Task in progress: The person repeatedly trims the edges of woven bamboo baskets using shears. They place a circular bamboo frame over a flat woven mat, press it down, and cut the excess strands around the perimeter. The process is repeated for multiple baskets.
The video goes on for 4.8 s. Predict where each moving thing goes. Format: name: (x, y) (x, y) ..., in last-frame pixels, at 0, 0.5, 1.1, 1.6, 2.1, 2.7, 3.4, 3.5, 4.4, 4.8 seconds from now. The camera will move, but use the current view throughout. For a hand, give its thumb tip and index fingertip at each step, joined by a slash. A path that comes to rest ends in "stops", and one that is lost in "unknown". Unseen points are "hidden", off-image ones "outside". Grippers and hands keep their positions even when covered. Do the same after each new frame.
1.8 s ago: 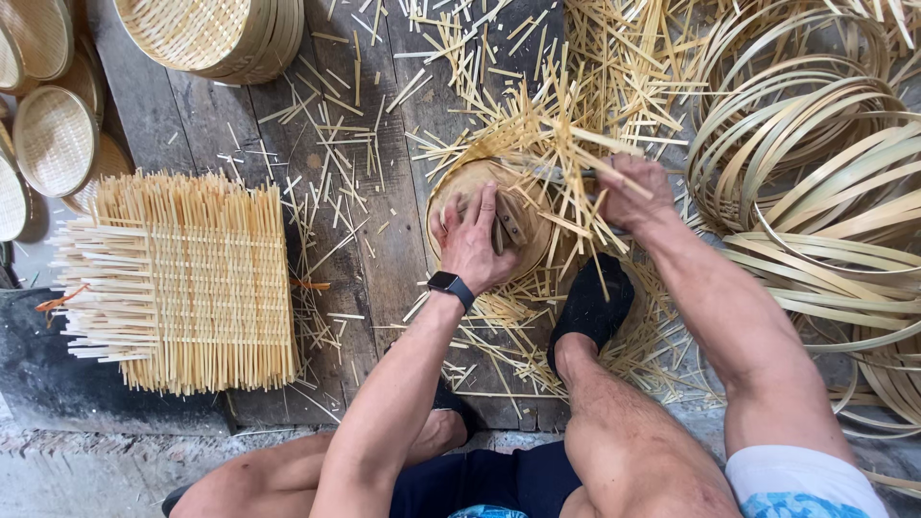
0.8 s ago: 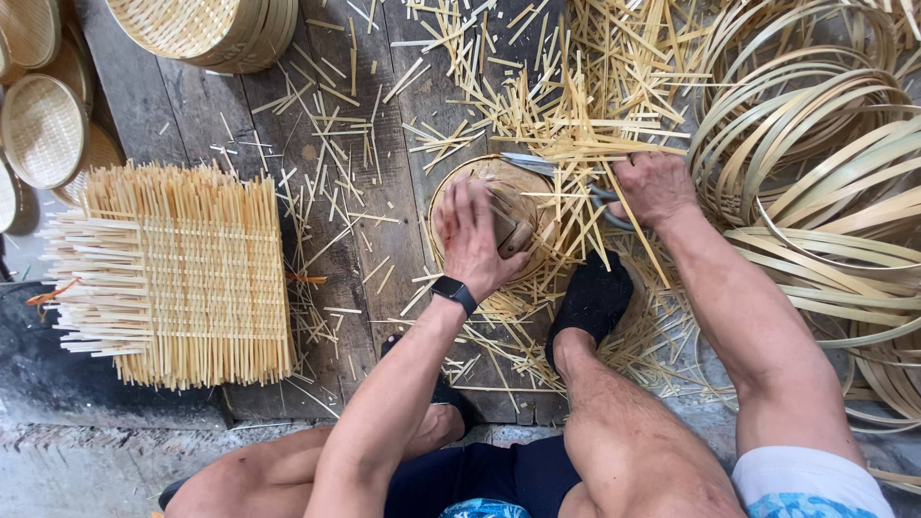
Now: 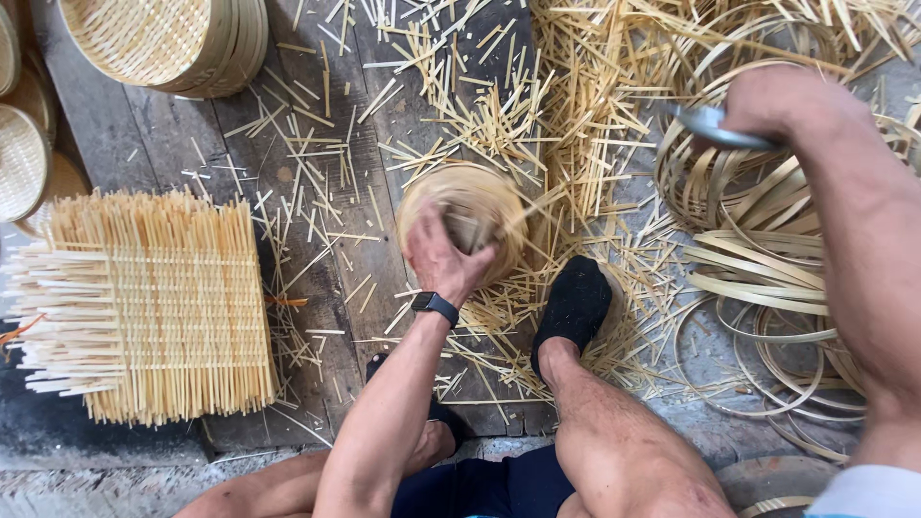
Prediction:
large metal shears: (712, 127) (688, 72) (612, 174) (628, 141) stops
round wooden mold with handle: (463, 223) (468, 226) (483, 252) (499, 250) (496, 247) (494, 231) (486, 223) (509, 216) (574, 231) (590, 220)
round woven bamboo basket: (460, 226) (470, 226) (484, 249) (501, 248) (496, 244) (494, 231) (465, 221) (489, 207) (441, 215) (427, 214)
left hand: (491, 248)/(431, 194) (486, 233)/(417, 208) (469, 191)/(461, 186) (493, 182)/(488, 180) (444, 229)/(437, 225) (464, 271)/(468, 268) (453, 266)/(443, 240) (469, 256)/(456, 221) (372, 204)/(388, 206) (472, 209)/(436, 185)
right hand: (686, 151)/(730, 143) (678, 95)/(713, 83) (586, 219)/(613, 199) (551, 223)/(558, 225) (554, 226)/(558, 225) (546, 250)/(544, 253) (535, 233)/(544, 207) (531, 226)/(520, 209) (638, 231)/(573, 208) (653, 227)/(605, 203)

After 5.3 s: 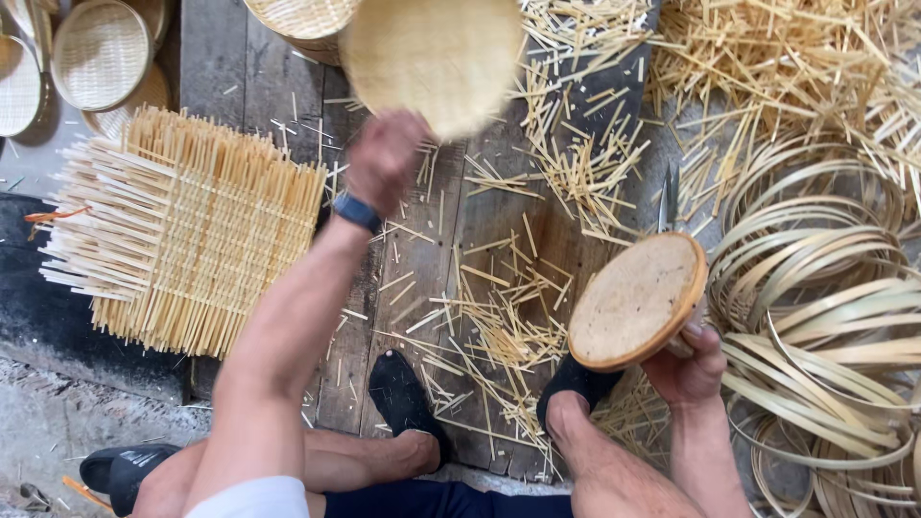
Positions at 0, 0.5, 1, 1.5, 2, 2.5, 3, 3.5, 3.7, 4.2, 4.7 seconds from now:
round wooden mold with handle: (638, 302) (628, 295) (550, 255) (515, 248) (515, 248) hidden hidden hidden hidden hidden hidden
round woven bamboo basket: (433, 60) outside (298, 5) hidden hidden hidden hidden hidden hidden hidden hidden
woven bamboo mat: hidden hidden (200, 256) (184, 254) (231, 205) (533, 255) (534, 246) (538, 241) (535, 239) (535, 243) (540, 255)
bamboo hoop frame: hidden hidden hidden hidden hidden hidden outside outside outside outside (700, 259)
left hand: (396, 139)/(421, 127) (315, 34)/(328, 11) (495, 239)/(492, 222) (289, 278)/(244, 244) (351, 307)/(328, 284) (517, 342)/(539, 279) (512, 320)/(548, 271) (508, 323)/(548, 262) (508, 320)/(547, 260) (520, 324)/(542, 259) (511, 218)/(549, 228)
right hand: (696, 327)/(655, 284) (682, 322)/(655, 288) (621, 263)/(581, 240) (608, 282)/(588, 281) (648, 273)/(604, 263) (595, 276)/(601, 255) (715, 289)/(737, 282) outside outside outside (768, 362)/(835, 308)

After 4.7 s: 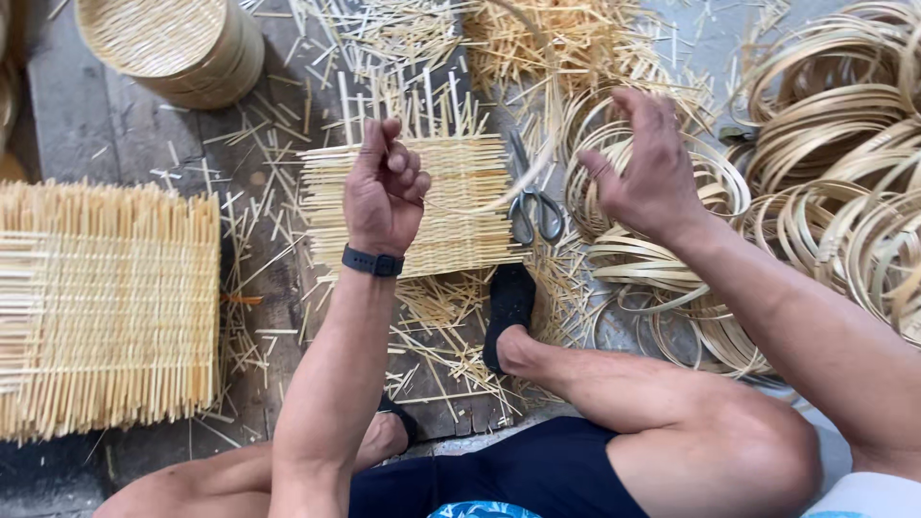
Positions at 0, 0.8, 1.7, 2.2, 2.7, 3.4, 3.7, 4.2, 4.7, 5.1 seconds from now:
woven bamboo mat: (420, 201) (420, 201) (420, 201) (420, 201) (420, 201) (420, 201) (420, 201) (416, 178) stops
bamboo hoop frame: (497, 108) (430, 206) (418, 200) (420, 200) (421, 193) (422, 195) (421, 195) stops
left hand: (365, 128)/(395, 128) (326, 185)/(349, 191) (359, 208)/(349, 196) (356, 210)/(351, 209) (359, 200)/(353, 197) (363, 203)/(357, 200) (361, 201)/(353, 198) (412, 141)/(406, 127) (411, 126)/(407, 136) (402, 123)/(403, 135)
right hand: (567, 168)/(587, 118) (521, 133)/(493, 164) (479, 191)/(483, 184) (481, 195)/(486, 189) (481, 186)/(484, 179) (480, 191)/(485, 184) (480, 190)/(485, 183) (409, 254)/(395, 208) (418, 141)/(419, 120) (434, 117)/(437, 125)

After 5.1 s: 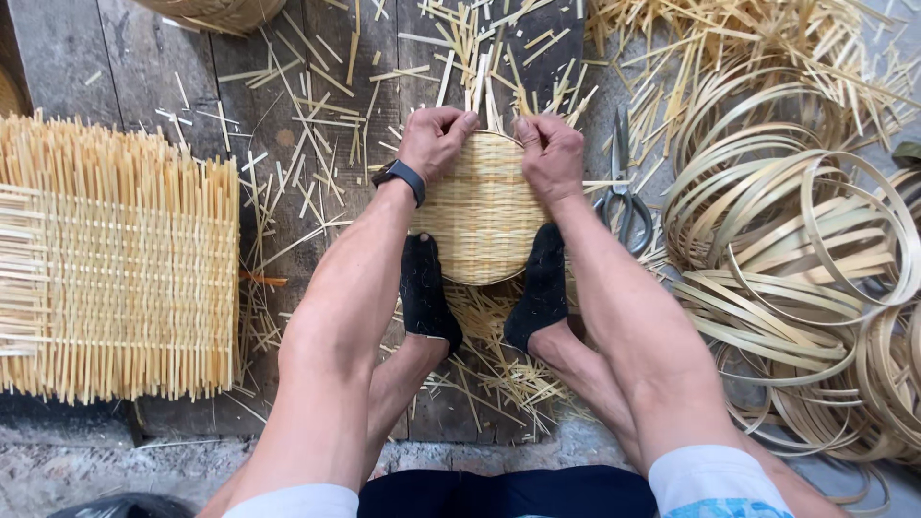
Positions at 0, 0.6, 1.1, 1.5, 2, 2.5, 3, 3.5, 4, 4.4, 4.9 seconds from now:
large metal shears: (620, 189) (620, 189) (620, 189) (609, 194) (609, 294) (595, 259) (593, 230) (571, 205) (579, 210) stops
round wooden mold with handle: hidden hidden (487, 270) (480, 256) (486, 234) (501, 252) (503, 244) (502, 245) (499, 250) (498, 250) (488, 244)
woven bamboo mat: (482, 204) (482, 254) (493, 302) (487, 273) (493, 245) (506, 263) (509, 254) (507, 253) (503, 256) (501, 257) (492, 251)
bamboo hoop frame: (484, 207) (479, 236) (484, 275) (477, 259) (483, 236) (497, 253) (499, 245) (499, 245) (496, 248) (495, 249) (486, 244)
left hand: (475, 118)/(472, 129) (498, 191)/(476, 140) (465, 327)/(480, 318) (508, 278)/(439, 211) (514, 258)/(464, 190) (527, 276)/(487, 209) (515, 282)/(505, 198) (530, 271)/(510, 197) (503, 298)/(537, 219) (494, 291)/(549, 237) (518, 283)/(493, 218)
right hand: (521, 123)/(522, 129) (627, 142)/(609, 165) (619, 260)/(624, 255) (590, 244)/(623, 219) (594, 315)/(619, 310) (602, 275)/(619, 267) (596, 241)/(627, 232) (601, 224)/(626, 217) (606, 214)/(622, 216) (611, 208)/(628, 213) (598, 203)/(616, 205)

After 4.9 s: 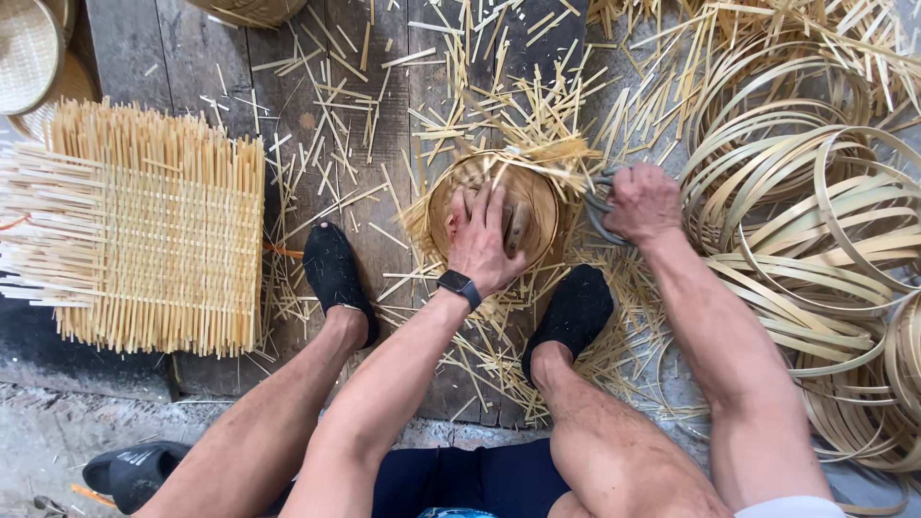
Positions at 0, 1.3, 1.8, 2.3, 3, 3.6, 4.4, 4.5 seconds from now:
large metal shears: (596, 190) (587, 200) (580, 192) (568, 182) (581, 192) (627, 184) (627, 168) (626, 166)
round wooden mold with handle: (495, 214) (494, 226) (491, 227) (491, 219) (491, 230) (490, 236) (502, 247) (502, 250)
woven bamboo mat: (494, 214) (493, 223) (491, 226) (491, 219) (491, 229) (490, 235) (498, 248) (498, 250)
bamboo hoop frame: (494, 214) (493, 223) (491, 226) (491, 219) (491, 229) (490, 235) (498, 248) (498, 250)
left hand: (522, 254)/(500, 189) (504, 268)/(474, 183) (488, 275)/(489, 186) (516, 260)/(498, 183) (527, 262)/(492, 190) (520, 278)/(513, 206) (530, 260)/(483, 212) (532, 276)/(506, 226)
right hand: (609, 186)/(625, 187) (611, 209)/(626, 205) (603, 206)/(625, 199) (593, 211)/(624, 187) (594, 210)/(619, 188) (674, 172)/(671, 164) (613, 217)/(643, 199) (610, 224)/(642, 201)

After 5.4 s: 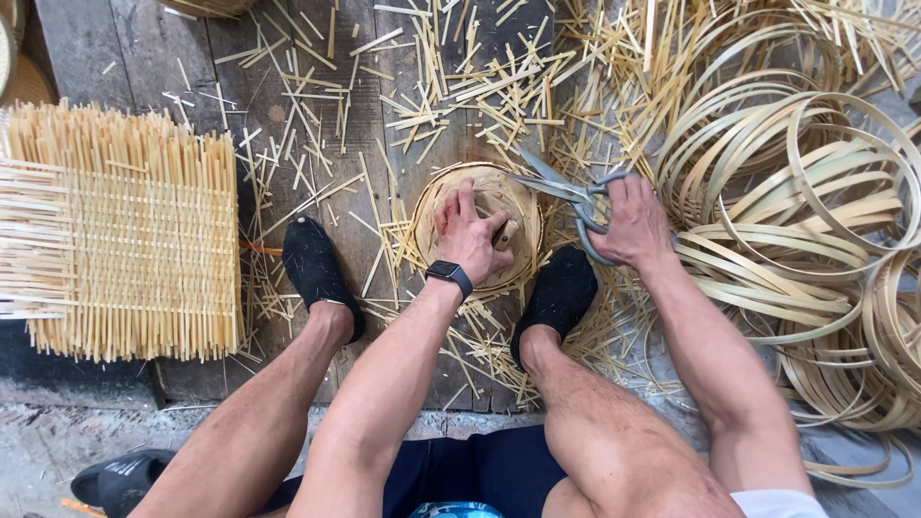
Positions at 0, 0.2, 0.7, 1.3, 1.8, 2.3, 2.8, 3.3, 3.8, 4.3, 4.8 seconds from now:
large metal shears: (576, 194) (562, 186) (612, 153) stops
round wooden mold with handle: (478, 227) (476, 227) (492, 236) (492, 236) (489, 244) (493, 221) (486, 203) (487, 206) (498, 207) (609, 187) (596, 203)
woven bamboo mat: (476, 229) (476, 227) (486, 232) (490, 240) (485, 242) (493, 225) (486, 202) (474, 202) (477, 201) (437, 193) (431, 157)
bamboo hoop frame: (476, 229) (476, 227) (486, 232) (490, 240) (485, 242) (493, 225) (486, 202) (474, 202) (477, 201) (437, 193) (431, 157)
left hand: (507, 258)/(510, 214) (506, 257)/(510, 213) (528, 212)/(495, 157) (516, 182)/(503, 175) (440, 206)/(435, 199) (428, 226)/(436, 233) (445, 241)/(448, 241) (440, 232)/(436, 212) (445, 209)/(444, 181) (371, 164)/(369, 172) (477, 214)/(481, 193)
right hand: (582, 222)/(611, 191) (587, 200)/(607, 181) (588, 200)/(622, 182) (542, 233)/(547, 234) (537, 252)/(552, 251) (548, 256)/(544, 255) (531, 238)/(526, 236) (513, 257)/(564, 181) (496, 216)/(543, 168) (643, 204)/(618, 185) (649, 210)/(617, 201)

